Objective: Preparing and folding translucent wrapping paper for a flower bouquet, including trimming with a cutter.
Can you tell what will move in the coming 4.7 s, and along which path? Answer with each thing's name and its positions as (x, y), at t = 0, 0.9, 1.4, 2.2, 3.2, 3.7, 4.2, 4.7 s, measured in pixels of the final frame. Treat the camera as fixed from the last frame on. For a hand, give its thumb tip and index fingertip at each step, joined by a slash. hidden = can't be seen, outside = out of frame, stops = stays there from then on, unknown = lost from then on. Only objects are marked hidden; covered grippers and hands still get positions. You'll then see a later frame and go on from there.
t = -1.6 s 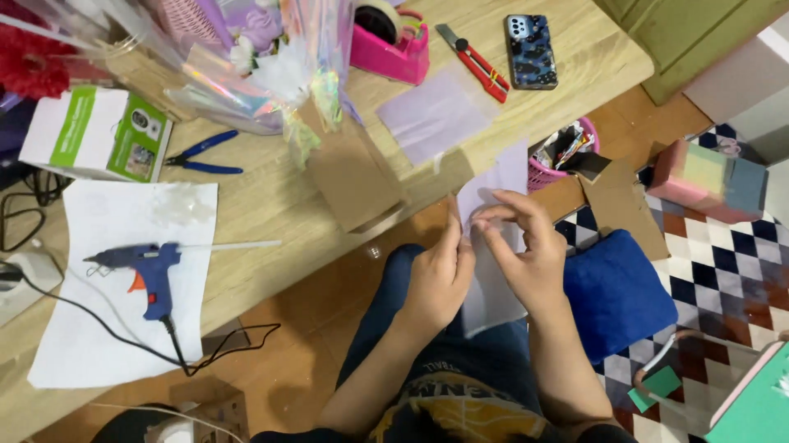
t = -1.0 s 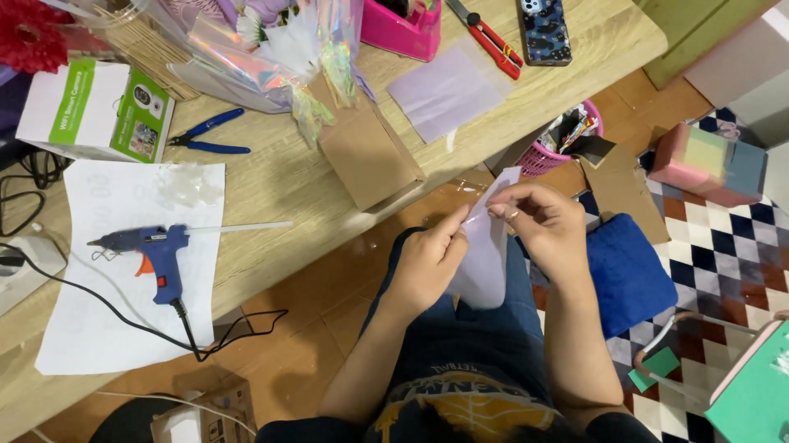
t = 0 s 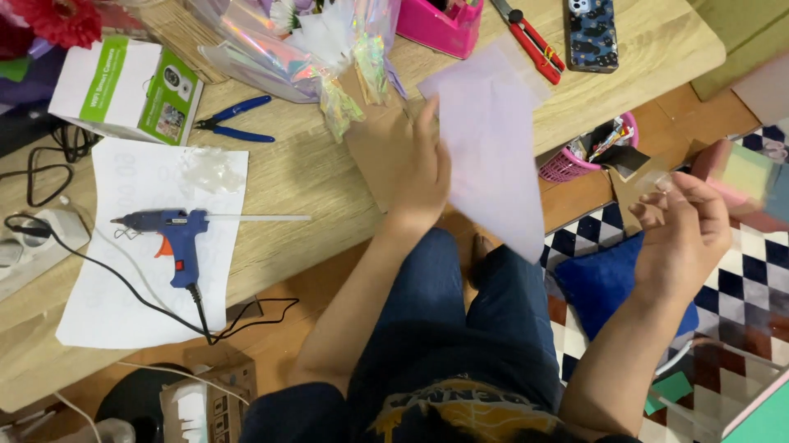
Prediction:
long translucent lilac wrapping sheet: (489, 160) (303, 293) (210, 315) (327, 223) (329, 202) (358, 173) (361, 165) (361, 162)
piece of clear tape: (653, 183) (300, 167) (240, 170) hidden hidden hidden hidden hidden
left hand: (440, 140)/(433, 100) (271, 329)/(266, 309) (186, 331)/(171, 320) (295, 258)/(283, 233) (288, 204)/(286, 182) (429, 209)/(401, 167) (414, 205)/(407, 170) (411, 206)/(408, 172)
right hand: (672, 190)/(675, 181) (313, 168)/(305, 159) (262, 198)/(244, 170) (391, 202)/(384, 167) (385, 209)/(381, 196) (417, 175)/(414, 176) (414, 180)/(414, 179) (435, 156)/(437, 157)

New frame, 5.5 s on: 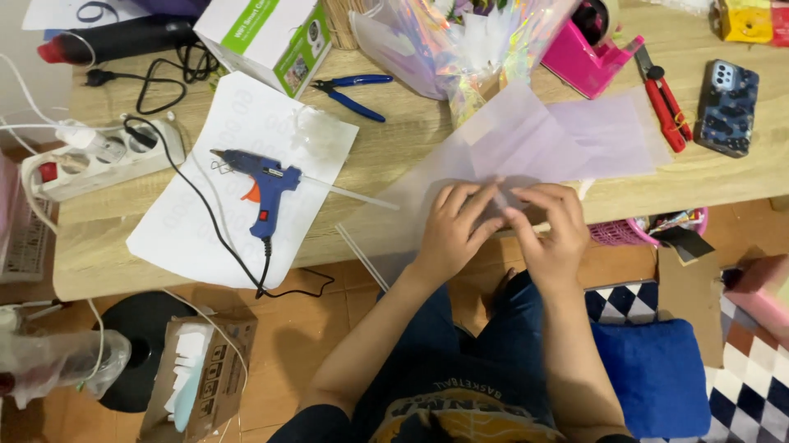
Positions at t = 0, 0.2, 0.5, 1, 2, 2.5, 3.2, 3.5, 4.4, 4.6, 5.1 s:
long translucent lilac wrapping sheet: (462, 172) (456, 172) (456, 173) (460, 193) (455, 196) (456, 228) (573, 158) (542, 201) (529, 201) (525, 195) (535, 207)
left hand: (507, 221)/(502, 186) (493, 213)/(494, 190) (488, 203)/(490, 191) (407, 168)/(401, 166) (319, 163)/(290, 114) (308, 140)/(303, 125) (434, 236)/(447, 188) (485, 245)/(489, 207) (491, 264)/(478, 226) (500, 268)/(500, 238) (500, 266)/(510, 247)
right hand: (506, 201)/(516, 192) (490, 200)/(496, 197) (485, 198)/(493, 198) (484, 193)/(494, 194) (474, 261)/(475, 205) (501, 226)/(486, 220) (603, 230)/(602, 239) (582, 227)/(583, 219) (587, 261)/(617, 248) (548, 274)/(558, 261) (514, 264)/(516, 248)

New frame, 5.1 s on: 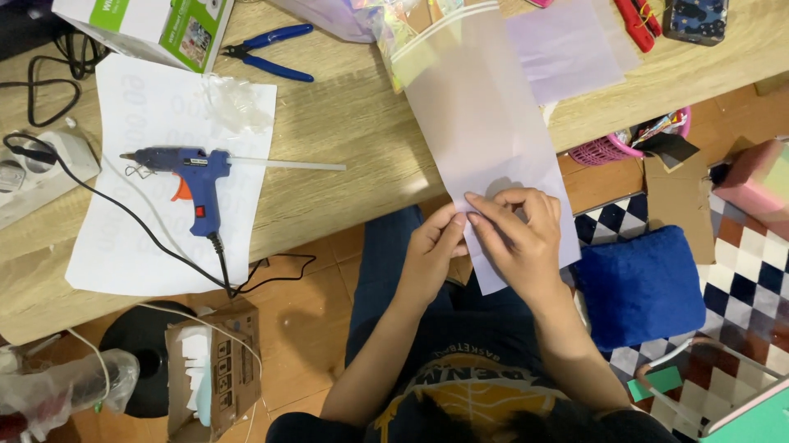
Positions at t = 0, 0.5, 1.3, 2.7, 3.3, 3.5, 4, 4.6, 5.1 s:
long translucent lilac wrapping sheet: (487, 145) (486, 140) (494, 130) (537, 174) (534, 182) (534, 181) (530, 188) (542, 216) (506, 198)
left hand: (461, 217)/(471, 193) (465, 219)/(463, 185) (486, 237)/(458, 186) (478, 236)/(466, 203) (481, 240)/(470, 204) (481, 241)/(472, 208) (482, 242)/(479, 211) (463, 227)/(482, 207) (434, 215)/(442, 198)
right hand: (473, 212)/(471, 195) (476, 228)/(474, 219) (483, 223)/(483, 213) (486, 221)/(481, 223) (490, 228)/(483, 227) (488, 232)/(484, 231) (490, 229)/(486, 230) (512, 204)/(511, 184) (570, 204)/(616, 182)

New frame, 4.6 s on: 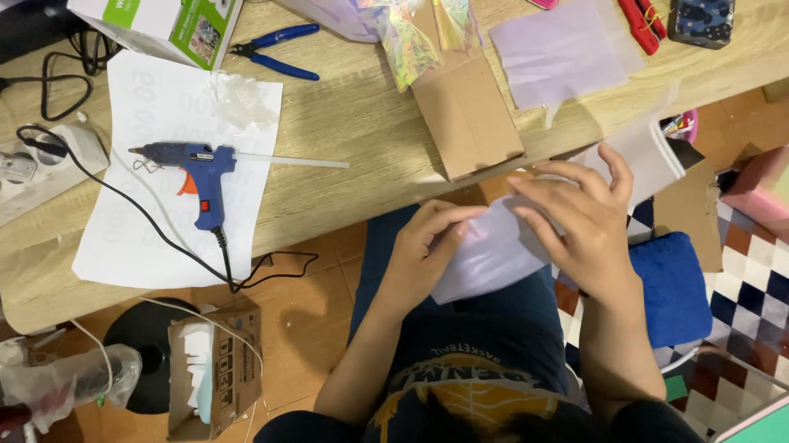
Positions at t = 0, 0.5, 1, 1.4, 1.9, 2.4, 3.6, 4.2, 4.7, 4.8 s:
long translucent lilac wrapping sheet: (542, 215) (507, 197) (521, 206) (496, 205) (509, 250) (355, 211) (498, 150) (454, 131) (458, 143) (448, 133)
left hand: (464, 226)/(484, 205) (435, 213)/(444, 197) (453, 225)/(469, 212) (450, 221)/(461, 216) (489, 265)/(472, 221) (306, 234)/(291, 202) (500, 220)/(497, 186) (507, 205)/(503, 182) (544, 218)/(517, 165) (545, 215)/(519, 161)
right hand: (513, 203)/(512, 182) (571, 204)/(618, 183) (501, 215)/(505, 195) (573, 158)/(553, 154) (546, 164)/(564, 140) (656, 241)/(654, 236) (520, 266)/(549, 224) (509, 222)/(532, 186) (571, 214)/(580, 204) (564, 216)/(580, 201)

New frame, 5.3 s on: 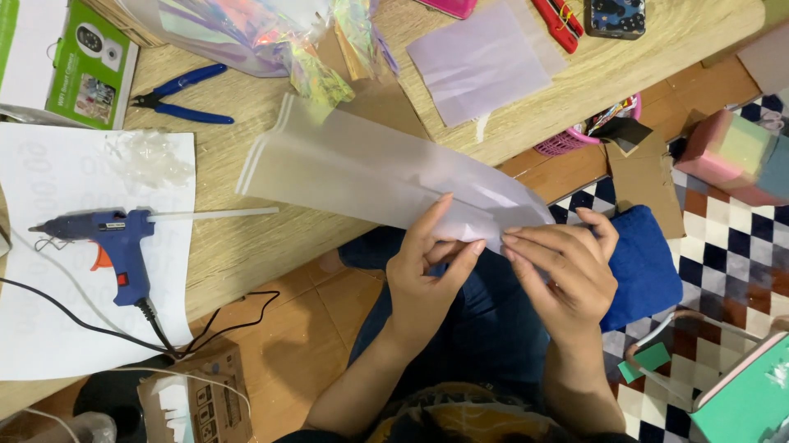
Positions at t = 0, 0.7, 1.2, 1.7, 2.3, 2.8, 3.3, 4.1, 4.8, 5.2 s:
long translucent lilac wrapping sheet: (388, 178) (417, 173) (412, 160) (409, 158) (414, 156) (417, 159) (421, 159) (436, 142) (402, 158) (385, 144)
piece of clear tape: hidden hidden hidden hidden hidden hidden (497, 236) (490, 228) (509, 221) (395, 218)
left hand: (479, 246)/(443, 196) (493, 259)/(445, 198) (486, 251)/(432, 195) (483, 250)/(434, 195) (481, 248)/(430, 193) (480, 247)/(431, 193) (471, 247)/(425, 193) (456, 262)/(424, 206) (396, 223)/(392, 206) (394, 227)/(394, 213)
right hand: (505, 243)/(504, 240) (499, 252)/(504, 249) (491, 243)/(490, 248) (498, 247)/(496, 247) (490, 242)/(487, 245) (492, 241)/(489, 244) (508, 235)/(506, 233) (504, 217)/(504, 220) (521, 209)/(526, 208) (401, 222)/(397, 219)

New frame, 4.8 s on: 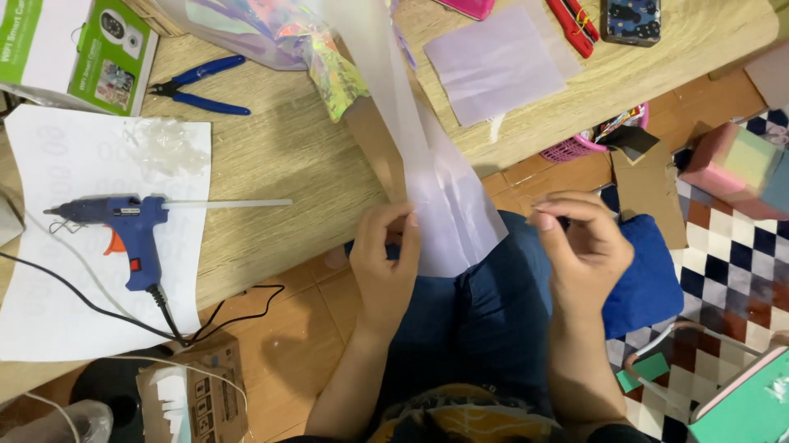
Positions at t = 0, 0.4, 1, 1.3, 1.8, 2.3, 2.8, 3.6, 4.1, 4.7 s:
long translucent lilac wrapping sheet: (419, 154) (405, 139) (381, 129) (379, 122) (388, 121) (401, 118) (393, 118) (534, 143) (549, 198) (534, 216)
piece of clear tape: (524, 220) (410, 214) (376, 210) (188, 141) (165, 130) hidden hidden hidden hidden hidden
left hand: (410, 219)/(407, 201) (410, 222)/(409, 209) (369, 211)/(366, 205) (180, 143)/(186, 143) (172, 140)/(165, 135) (195, 149)/(171, 151) (156, 157)/(129, 145) (505, 246)/(497, 231) (498, 244)/(497, 237) (474, 251)/(473, 249)
right hand: (537, 209)/(542, 208) (417, 217)/(413, 214) (402, 214)/(395, 206) (403, 209)/(397, 204) (412, 203)/(407, 199) (426, 189)/(428, 170) (417, 197)/(416, 175) (524, 220)/(536, 210) (506, 247)/(514, 240) (585, 229)/(616, 199)

